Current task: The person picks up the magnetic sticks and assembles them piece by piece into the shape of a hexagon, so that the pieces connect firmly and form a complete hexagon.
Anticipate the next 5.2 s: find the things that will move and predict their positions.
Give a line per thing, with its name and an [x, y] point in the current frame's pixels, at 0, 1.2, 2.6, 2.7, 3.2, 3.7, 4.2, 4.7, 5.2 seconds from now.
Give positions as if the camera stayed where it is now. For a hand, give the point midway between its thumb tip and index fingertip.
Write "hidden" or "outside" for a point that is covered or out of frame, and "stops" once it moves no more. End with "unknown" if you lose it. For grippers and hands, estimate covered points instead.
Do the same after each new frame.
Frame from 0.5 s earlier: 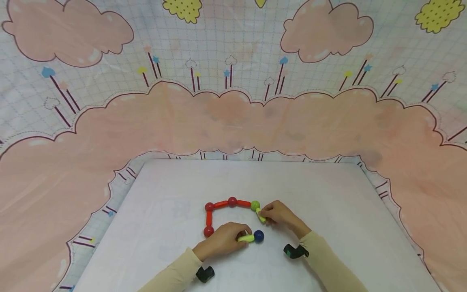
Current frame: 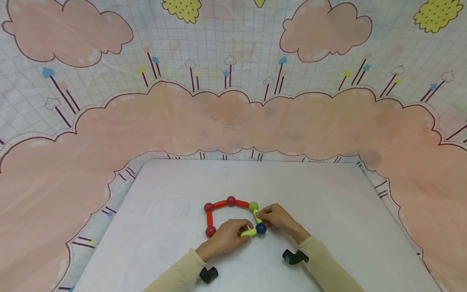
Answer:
red and green magnetic stick-and-ball hexagon: [234, 220] [234, 220] [245, 215] [245, 214] [247, 212] [249, 210] stops
left hand: [247, 234] [222, 209] [220, 207] [220, 207] [224, 205] [228, 201] [228, 200] [226, 211] [229, 203]
right hand: [252, 216] [254, 220] [263, 211] [263, 212] [263, 209] [264, 207] [268, 206] stops

